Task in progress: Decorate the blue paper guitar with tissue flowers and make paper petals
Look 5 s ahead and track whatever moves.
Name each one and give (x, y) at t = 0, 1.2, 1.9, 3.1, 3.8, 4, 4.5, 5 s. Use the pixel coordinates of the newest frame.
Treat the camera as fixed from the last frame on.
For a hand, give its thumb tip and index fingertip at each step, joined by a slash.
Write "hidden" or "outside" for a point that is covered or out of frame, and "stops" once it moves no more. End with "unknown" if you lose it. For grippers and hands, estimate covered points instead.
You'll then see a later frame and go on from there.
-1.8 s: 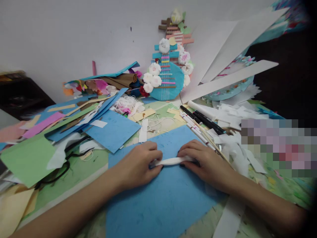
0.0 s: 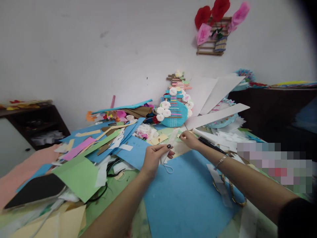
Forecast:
pleated white tissue strip: (168, 146) hidden (177, 153) (174, 149) (173, 151) (173, 149) stops
thin white string: (168, 166) (172, 169) (184, 167) (171, 167) stops
left hand: (172, 146)/(173, 149) (175, 154)/(176, 151) (178, 159)/(179, 149) (177, 151)/(176, 150) (177, 149)/(176, 150) stops
right hand: (178, 136)/(178, 136) (243, 121)/(233, 111) (186, 152)/(178, 149) (177, 157)/(175, 160) (182, 154)/(179, 158) (182, 155)/(180, 159) (184, 156)/(184, 161) (182, 158)/(184, 163)

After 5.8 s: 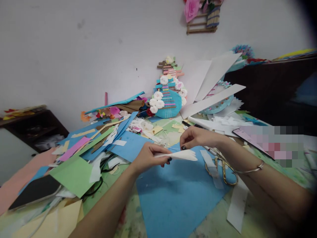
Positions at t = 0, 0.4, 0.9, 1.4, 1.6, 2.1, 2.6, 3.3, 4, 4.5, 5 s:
pleated white tissue strip: (172, 155) (173, 155) (167, 145) (161, 138) (160, 138) (157, 137) (173, 159) (162, 141) (162, 141) (169, 147) (166, 151)
thin white string: (177, 149) (174, 148) (164, 157) (163, 157) (163, 157) (163, 156) (163, 156) (163, 156) (163, 156) (166, 159) (166, 158)
left hand: (171, 160)/(174, 158) (172, 160)/(175, 158) (167, 148)/(168, 147) (161, 140)/(162, 139) (161, 140)/(162, 139) (159, 138)/(158, 141) (169, 161)/(174, 163) (161, 146)/(164, 145) (163, 142)/(163, 142) (168, 150)/(167, 154) (165, 153)/(167, 152)
right hand: (183, 149)/(183, 152) (178, 144)/(180, 146) (179, 133)/(181, 136) (179, 137)/(182, 139) (176, 144)/(179, 146) (175, 147)/(178, 149) (177, 151)/(179, 153) (177, 149)/(174, 149) (174, 150)/(172, 153) (176, 146)/(176, 149) (176, 146)/(174, 149)

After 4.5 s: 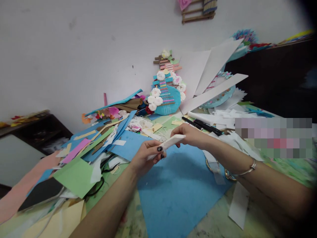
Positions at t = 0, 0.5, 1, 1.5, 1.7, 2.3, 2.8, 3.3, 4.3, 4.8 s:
pleated white tissue strip: (165, 145) (164, 148) (164, 137) (165, 145) (161, 141) stops
left hand: (164, 148)/(163, 152) (163, 151)/(166, 149) (162, 140)/(165, 137) (160, 144)/(169, 143) (156, 145)/(165, 140) (160, 139)/(159, 135) (161, 142)/(160, 137) (159, 143)/(157, 138) (161, 144)/(153, 140) (160, 141)/(151, 132)
right hand: (173, 143)/(174, 146) (174, 143)/(172, 146) (169, 141)/(166, 145) (166, 142)/(166, 146) (161, 143)/(159, 140) (162, 143)/(161, 145) (166, 137)/(162, 135) (164, 144)/(164, 147) (164, 146)/(165, 149) (164, 147)/(167, 150)

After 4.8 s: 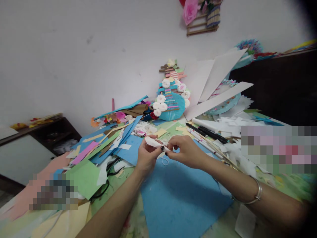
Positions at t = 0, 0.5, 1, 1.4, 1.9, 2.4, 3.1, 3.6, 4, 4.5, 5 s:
pleated white tissue strip: (163, 147) (163, 145) (163, 144) (163, 145) (164, 145) (167, 156) (179, 185) (179, 169) (182, 178) (181, 179) (178, 178)
thin white string: (165, 160) (165, 160) (165, 160) (165, 160) (165, 160) (166, 164) (183, 160) (183, 152) stops
left hand: (164, 147)/(156, 138) (162, 144)/(150, 135) (164, 147)/(154, 136) (163, 148)/(157, 139) (164, 147)/(156, 137) (169, 161)/(175, 159) (177, 182)/(183, 183) (177, 165)/(183, 165) (180, 175)/(183, 177) (177, 175)/(184, 182) (177, 172)/(179, 165)
right hand: (168, 153)/(171, 156) (167, 148)/(166, 146) (170, 147)/(164, 145) (167, 148)/(165, 147) (168, 147)/(165, 146) (174, 162)/(171, 162) (190, 162)/(185, 165) (180, 164)/(182, 171) (181, 168)/(181, 168) (180, 171)/(181, 168) (178, 174)/(180, 171)

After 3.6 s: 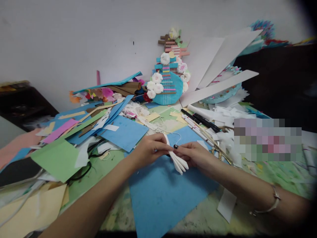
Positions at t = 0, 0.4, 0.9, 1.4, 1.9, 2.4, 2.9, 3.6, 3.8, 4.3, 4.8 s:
pleated white tissue strip: (172, 154) (173, 163) (172, 164) (169, 163) (169, 162) (170, 163) (170, 161) (174, 157) (173, 154) stops
thin white string: (177, 137) (177, 138) (176, 138) (176, 139) (176, 138) (176, 138) (171, 139) (173, 147) stops
left hand: (170, 151)/(176, 151) (171, 160)/(174, 162) (169, 160)/(175, 167) (168, 157)/(171, 151) (170, 157)/(168, 151) (169, 155)/(170, 153) (173, 158)/(171, 153) (178, 151)/(174, 152) (178, 150)/(173, 151) (177, 150)/(172, 152) (171, 148)/(172, 152)
right hand: (173, 149)/(174, 156) (173, 154)/(173, 154) (172, 157)/(173, 153) (170, 159)/(172, 157) (169, 158)/(170, 158) (170, 157)/(172, 161) (171, 150)/(173, 157) (173, 152)/(173, 149) (174, 150)/(174, 144) (176, 150)/(170, 149) (173, 149)/(175, 153)

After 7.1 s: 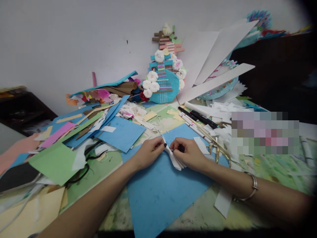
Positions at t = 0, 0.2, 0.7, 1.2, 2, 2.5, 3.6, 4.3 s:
left hand: (166, 145)/(162, 151) (168, 149)/(166, 154) (165, 150)/(163, 153) (168, 153)/(163, 152) (169, 153)/(169, 151) (168, 154)/(171, 155) (170, 155)/(167, 158) (171, 153)/(169, 155)

